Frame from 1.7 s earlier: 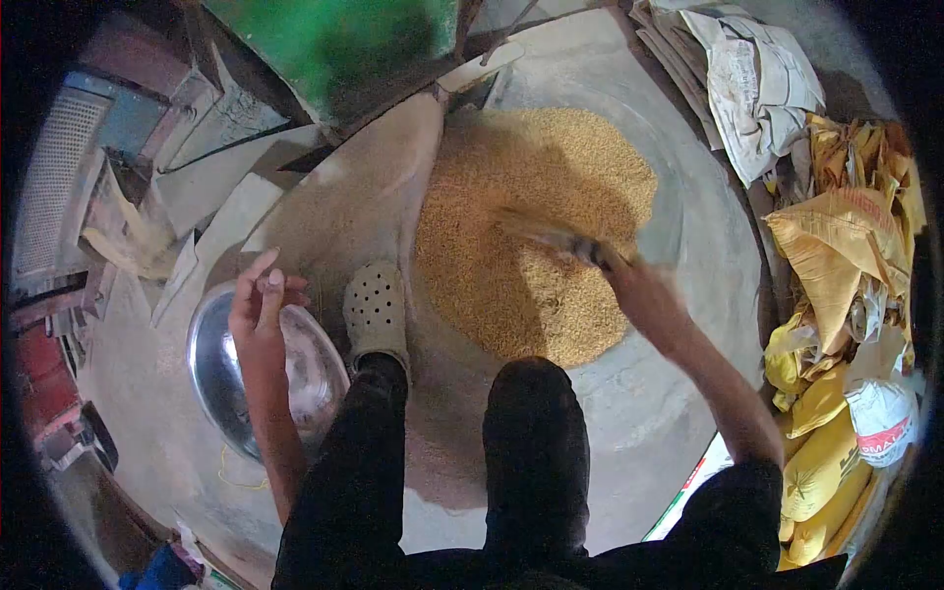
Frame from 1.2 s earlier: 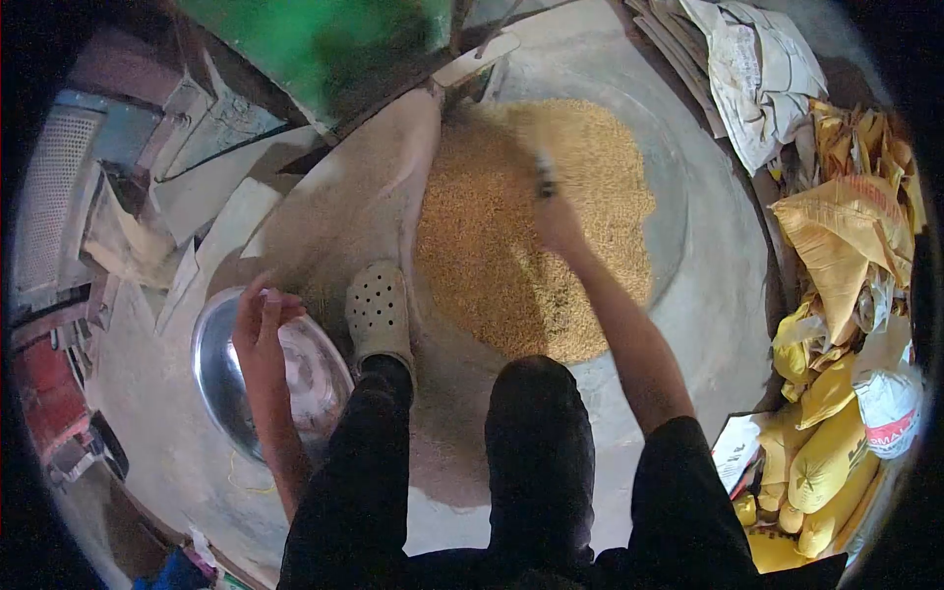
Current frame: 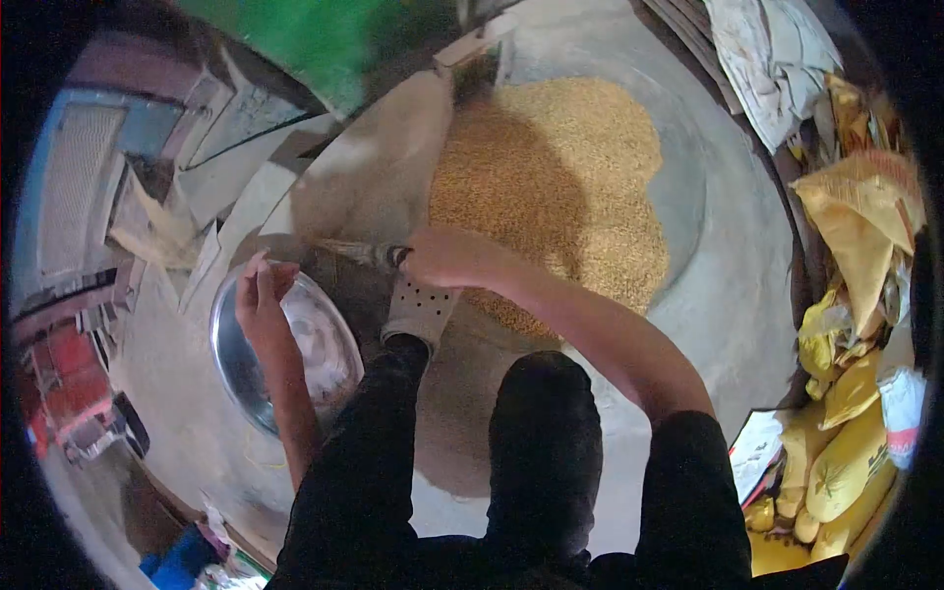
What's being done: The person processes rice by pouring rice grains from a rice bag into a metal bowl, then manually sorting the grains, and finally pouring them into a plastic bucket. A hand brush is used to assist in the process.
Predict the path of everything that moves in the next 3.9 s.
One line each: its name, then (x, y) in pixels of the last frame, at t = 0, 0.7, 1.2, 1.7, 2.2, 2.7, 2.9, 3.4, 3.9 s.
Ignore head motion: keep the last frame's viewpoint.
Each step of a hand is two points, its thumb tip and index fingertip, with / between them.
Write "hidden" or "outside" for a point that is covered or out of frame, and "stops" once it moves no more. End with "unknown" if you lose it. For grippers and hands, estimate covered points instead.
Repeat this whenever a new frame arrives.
straw hand brush: (369, 254) (623, 308) (551, 192) (505, 246) (577, 141) (562, 129) (640, 131) (580, 118) (633, 255)
left hand: (266, 265)/(272, 253) (243, 266)/(251, 256) (292, 241)/(297, 236) (362, 212)/(370, 204) (345, 214)/(352, 207) (317, 222)/(326, 216) (315, 232)/(324, 226) (347, 225)/(356, 216) (331, 243)/(337, 239)
right hand: (417, 262)/(427, 258) (677, 360)/(662, 325) (573, 222)/(561, 187) (550, 261)/(536, 240) (627, 164)/(624, 159) (591, 174)/(592, 156) (636, 172)/(642, 160) (588, 151)/(595, 141) (615, 313)/(632, 290)

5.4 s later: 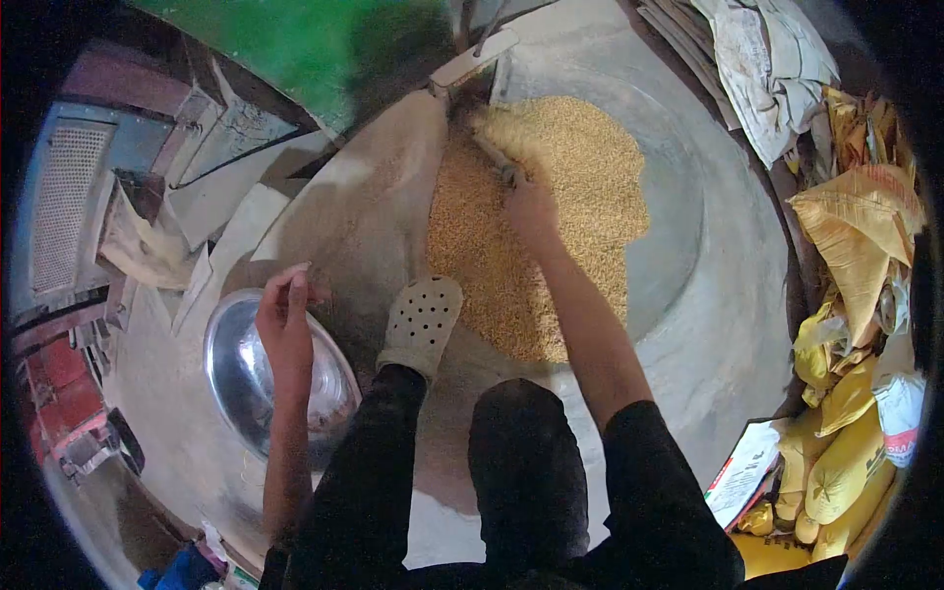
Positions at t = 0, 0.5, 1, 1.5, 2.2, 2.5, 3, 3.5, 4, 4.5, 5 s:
straw hand brush: (494, 156) (482, 246) (583, 364) (576, 275) (604, 286) (634, 271) (534, 320) (637, 304) (600, 289) (519, 174) (547, 144)
left hand: (298, 277)/(304, 270) (289, 296)/(294, 288) (314, 323)/(316, 312) (312, 338)/(311, 323) (313, 414)/(309, 399) (340, 362)/(317, 347) (356, 364)/(322, 343) (367, 383)/(339, 363) (358, 361)/(323, 332) (388, 240)/(338, 201) (356, 263)/(323, 228)
right hand: (514, 200)/(525, 170) (518, 288)/(516, 248) (618, 395)/(610, 369) (611, 318)/(605, 285) (631, 323)/(632, 293) (656, 308)/(655, 282) (568, 352)/(559, 322) (645, 342)/(655, 309) (625, 335)/(634, 314) (526, 221)/(542, 201) (550, 181)/(558, 175)

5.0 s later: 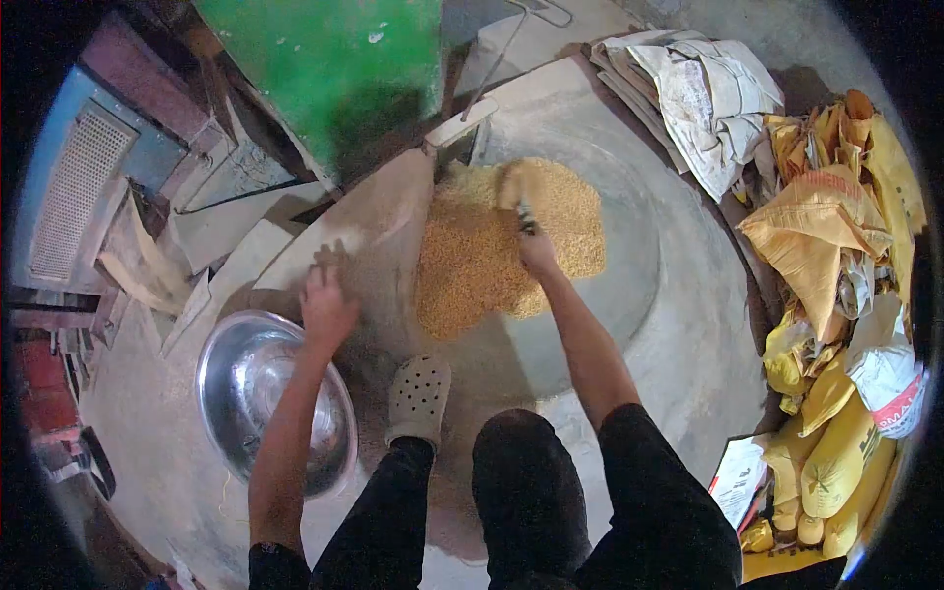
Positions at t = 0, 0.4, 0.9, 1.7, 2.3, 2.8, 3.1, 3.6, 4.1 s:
straw hand brush: (519, 199) (539, 204) (537, 190) (600, 214) (524, 241) (497, 261) (464, 270) (573, 336) outside
large steel bowl: (273, 403) (273, 403) (273, 403) (273, 403) (273, 403) (273, 403) (273, 403) (264, 405) outside
left hand: (355, 294)/(327, 261) (380, 347)/(373, 280) (381, 337)/(376, 279) (380, 323)/(373, 278) (381, 308)/(376, 276) (376, 319)/(373, 275) (380, 334)/(370, 282) (340, 414)/(307, 397) unknown
right hand: (522, 231)/(529, 227) (539, 234)/(547, 228) (544, 217)/(543, 218) (579, 241)/(578, 235) (530, 270)/(532, 268) (514, 298)/(520, 282) (494, 294)/(494, 276) (572, 406)/(587, 372) outside/(356, 588)

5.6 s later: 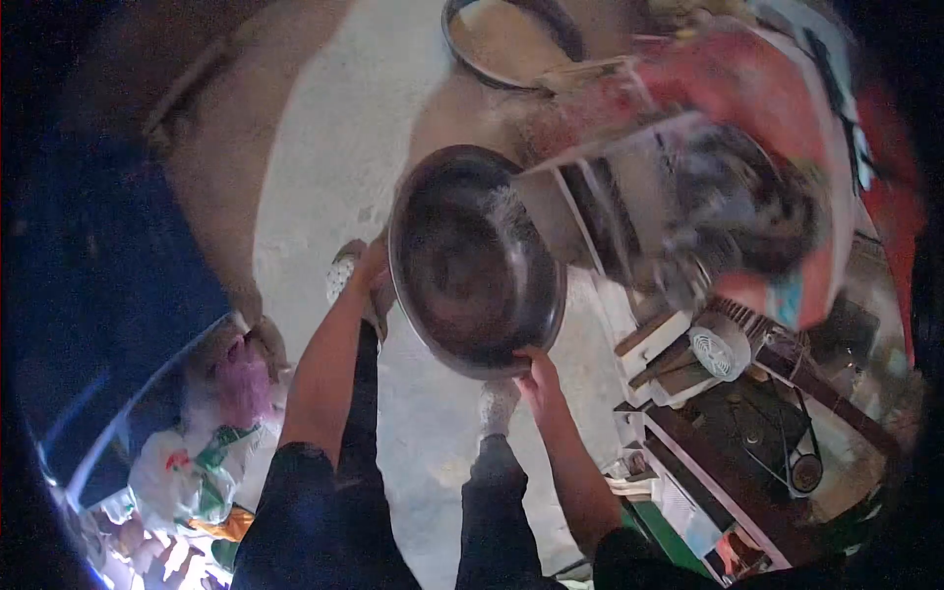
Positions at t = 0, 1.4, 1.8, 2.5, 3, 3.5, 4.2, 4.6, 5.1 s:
large steel bowl: (476, 263) (502, 237) stops
black plastic basin: hidden (322, 175) (231, 134) hidden hidden hidden hidden hidden (448, 298)
left hand: (397, 235)/(396, 228) (261, 201)/(249, 198) (126, 185)/(120, 194) unknown
right hand: (519, 357)/(515, 350) (376, 145)/(397, 137) (365, 71)/(405, 76) unknown

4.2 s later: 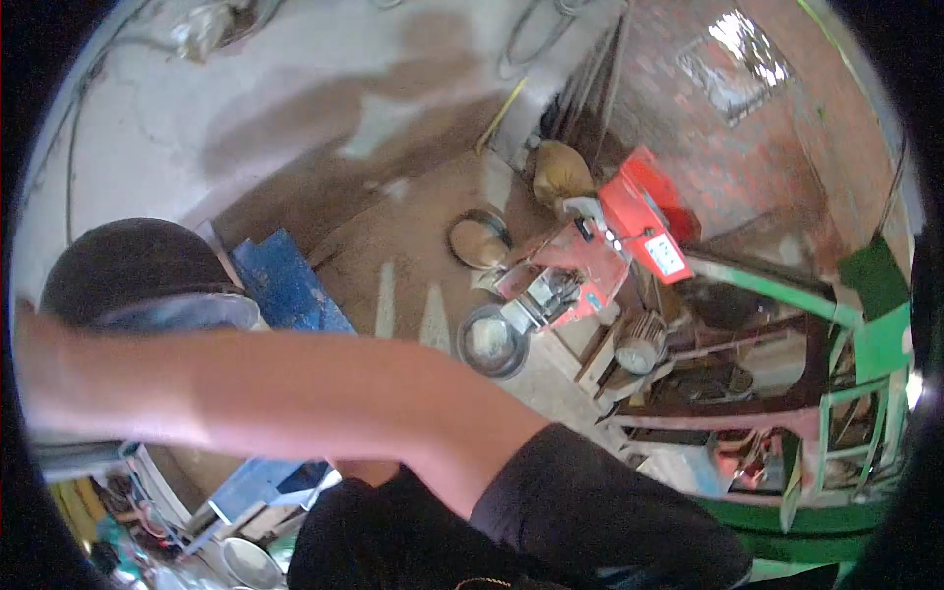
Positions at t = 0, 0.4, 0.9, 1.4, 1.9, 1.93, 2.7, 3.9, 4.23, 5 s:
large steel bowl: (491, 341) (491, 341) (491, 341) (467, 341) (405, 337) (404, 337) (427, 318) (157, 249) (116, 251) (500, 256)
black plastic basin: (145, 283) (362, 270) (487, 355) (500, 341) (495, 336) stops
left hand: (187, 370)/(190, 378) (319, 285)/(281, 265) (468, 320)/(462, 323) (447, 356)/(441, 355) (404, 373)/(397, 378) (406, 371)/(399, 376) (413, 371)/(402, 369) (263, 295)/(262, 281) (272, 308)/(253, 293) (417, 253)/(410, 236)
right hand: (56, 365)/(43, 364) (434, 239)/(429, 227) (501, 399)/(497, 401) (515, 370)/(514, 368) (497, 366)/(495, 370) (496, 367)/(494, 371) (503, 328)/(491, 336) (89, 344)/(64, 319) (107, 332)/(68, 303) (541, 324)/(541, 318)

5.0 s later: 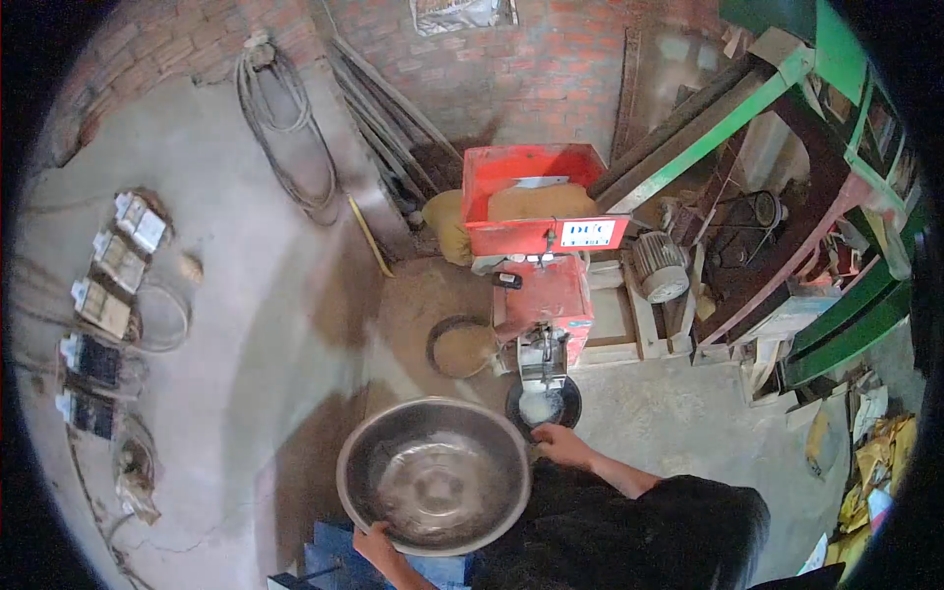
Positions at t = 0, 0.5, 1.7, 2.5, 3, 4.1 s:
large steel bowl: (434, 475) (340, 382) (389, 262) (397, 241) (391, 251) (393, 178)
left hand: (382, 527)/(370, 515) (300, 414)/(290, 408) (347, 270)/(346, 265) (357, 245)/(356, 241) (353, 256)/(351, 251) (349, 197)/(343, 192)
right hand: (535, 444)/(533, 433) (542, 181)/(545, 178) (494, 224)/(500, 229) (533, 126)/(523, 131) (526, 216)/(534, 223) (548, 199)/(553, 199)

